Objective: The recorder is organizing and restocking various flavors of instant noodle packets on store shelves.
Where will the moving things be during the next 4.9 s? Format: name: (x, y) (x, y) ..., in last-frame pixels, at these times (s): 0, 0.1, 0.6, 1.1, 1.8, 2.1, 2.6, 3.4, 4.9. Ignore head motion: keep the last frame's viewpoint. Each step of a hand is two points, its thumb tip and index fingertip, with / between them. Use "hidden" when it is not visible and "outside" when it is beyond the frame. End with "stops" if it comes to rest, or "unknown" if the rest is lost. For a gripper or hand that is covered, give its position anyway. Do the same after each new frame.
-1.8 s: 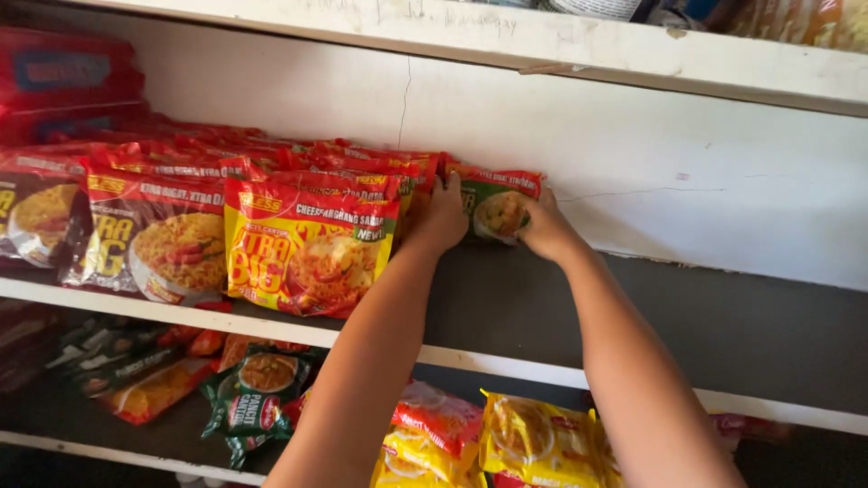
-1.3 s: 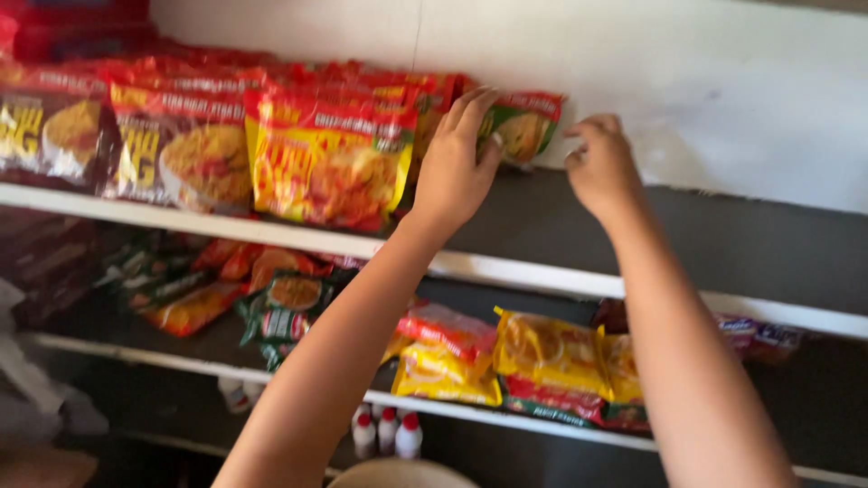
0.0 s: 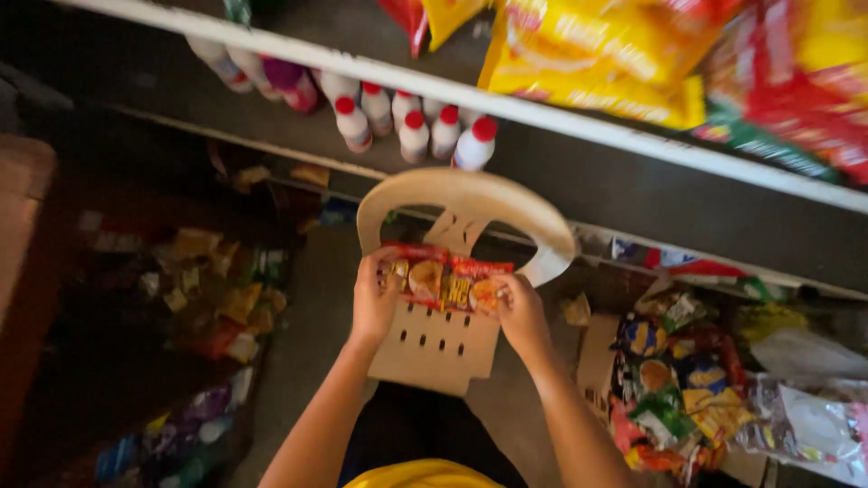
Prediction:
maroon Xtra Big noodle packet: (415, 274) (415, 274) (435, 298) (433, 300) (431, 339) (431, 333) (558, 240) hidden outside
left hand: (395, 276)/(390, 253) (400, 288)/(392, 269) (393, 313)/(398, 298) (403, 303)/(399, 298) (402, 345)/(394, 329) (400, 347)/(383, 321) (422, 250)/(401, 244) unknown
right hand: (498, 294)/(496, 279) (492, 302)/(488, 284) (468, 317)/(466, 300) (459, 308)/(455, 304) (467, 337)/(465, 329) (482, 346)/(476, 327) (744, 336)/(735, 258) unknown

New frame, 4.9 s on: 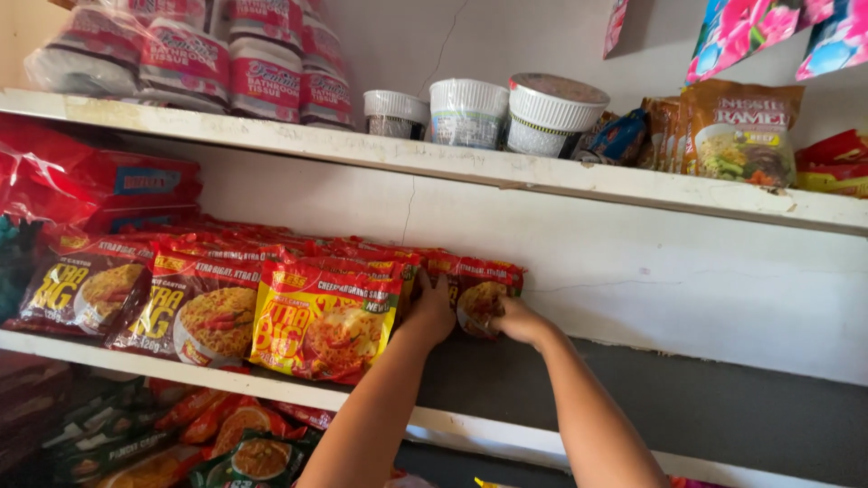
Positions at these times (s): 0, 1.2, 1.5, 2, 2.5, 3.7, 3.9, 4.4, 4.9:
maroon Xtra Big noodle packet: (476, 294) (475, 368) stops
left hand: (450, 313)/(441, 276) outside/(368, 478) outside outside outside outside outside outside outside
right hand: (488, 323)/(488, 302) outside outside outside outside outside outside outside outside

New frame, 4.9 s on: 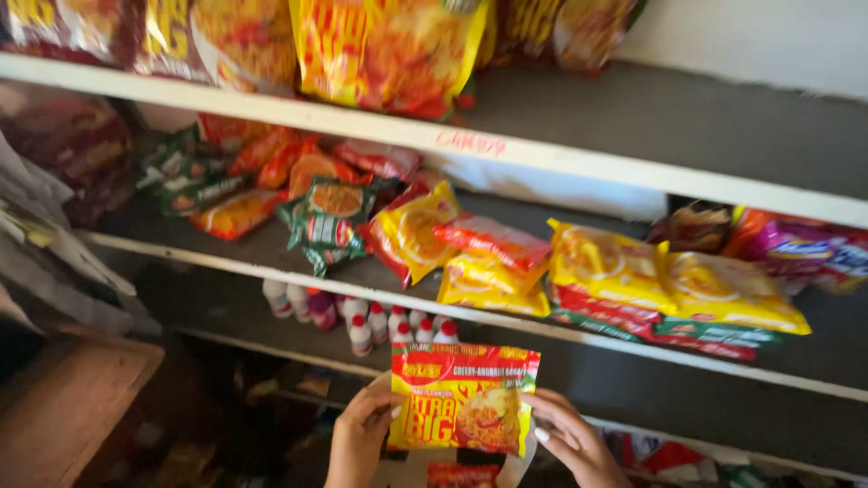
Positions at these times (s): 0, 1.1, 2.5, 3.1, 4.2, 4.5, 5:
yellow and red Xtra Big cheese noodle packet: (461, 399) outside (630, 7) stops
maroon Xtra Big noodle packet with chili picture: (462, 476) (462, 476) (462, 476) (462, 476) (462, 476) (468, 477) outside
left hand: (393, 414)/(398, 401) (588, 24)/outside (576, 147)/(586, 96) (456, 406)/(453, 381) outside/(412, 487) outside/(430, 485) outside
right hand: (542, 431)/(526, 401) (673, 10)/outside (705, 162)/(729, 126) (587, 440)/(586, 416) outside outside outside

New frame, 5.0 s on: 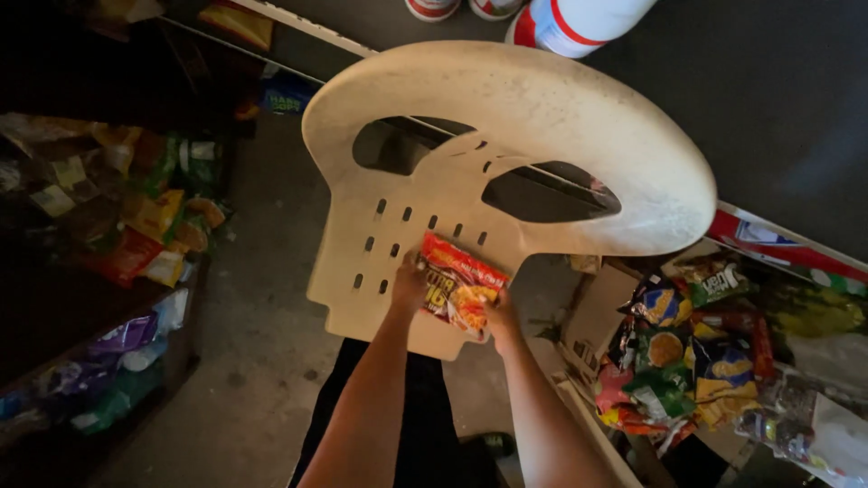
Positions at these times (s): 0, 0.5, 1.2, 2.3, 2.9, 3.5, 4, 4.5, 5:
maroon Xtra Big noodle packet with chili picture: (460, 285) (438, 331) (508, 415) hidden hidden hidden hidden hidden hidden
left hand: (421, 267)/(412, 252) (380, 318)/(383, 311) outside unknown
right hand: (483, 295)/(487, 285) (489, 350)/(483, 340) (619, 448)/(618, 425) unknown

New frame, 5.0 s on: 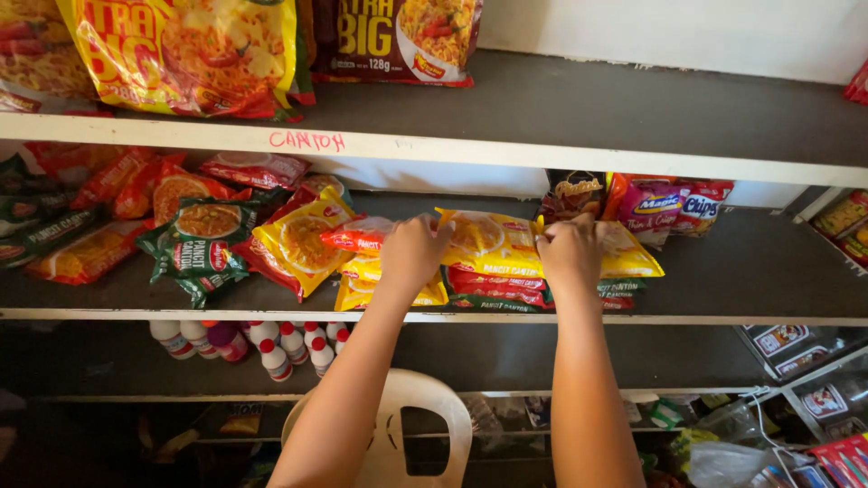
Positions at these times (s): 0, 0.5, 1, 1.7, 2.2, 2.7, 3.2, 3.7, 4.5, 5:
yellow Lucky Me noodle packet: (491, 244) (491, 246) (485, 270) (432, 30) (396, 54) (396, 62) (388, 40) stops
yellow Lucky Me noodle packet: (613, 251) (613, 251) (613, 251) (613, 251) (613, 251) (613, 251) (613, 251) (613, 251) (613, 251) (653, 197)
left hand: (449, 227)/(434, 232) (446, 227)/(439, 229) (421, 259)/(408, 256) (299, 23)/(283, 12) (300, 44)/(291, 29) (293, 47)/(285, 2) (318, 48)/outside (311, 44)/outside (536, 228)/(521, 225) (531, 229)/(521, 231)
right hand: (539, 239)/(546, 236) (537, 242)/(541, 242) (561, 262)/(565, 257) (546, 56)/(545, 46) (477, 54)/(477, 59) (471, 78)/(472, 78) (493, 55)/(494, 51) (667, 184)/(662, 188) (637, 233)/(638, 238) (620, 234)/(620, 239)

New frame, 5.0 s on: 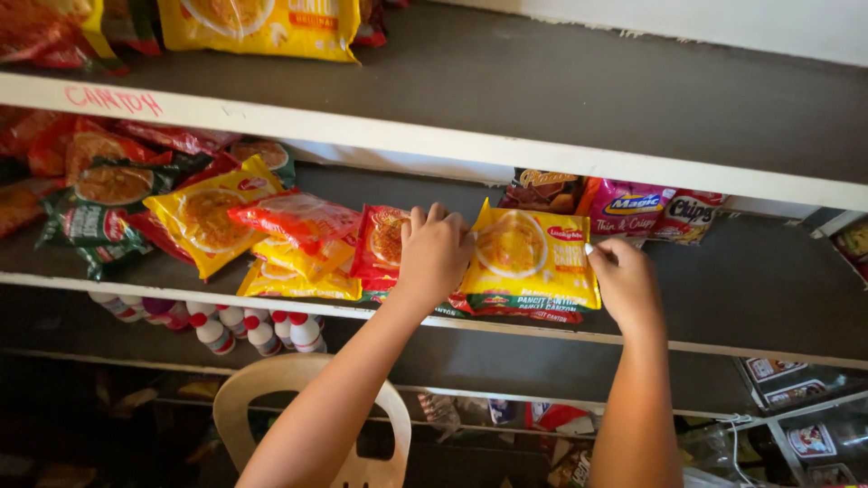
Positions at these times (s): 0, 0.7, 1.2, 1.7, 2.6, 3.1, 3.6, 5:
yellow Lucky Me noodle packet: (530, 255) (391, 276) (93, 40) (170, 18) outside stops
yellow Lucky Me noodle packet: (217, 214) (217, 214) (217, 214) (217, 214) (217, 214) (217, 214) (217, 214) (127, 211)
left hand: (472, 237)/(463, 236) (251, 245)/(242, 233) outside outside outside (105, 297)/(82, 281) (132, 225)/(116, 218) (31, 247)/(29, 244)
right hand: (591, 250)/(593, 254) (533, 275)/(530, 278) (373, 70)/(384, 72) (334, 33)/(338, 49) (335, 35)/(344, 27) (371, 230)/(365, 258) (321, 254)/(324, 263) (211, 184)/(217, 182)

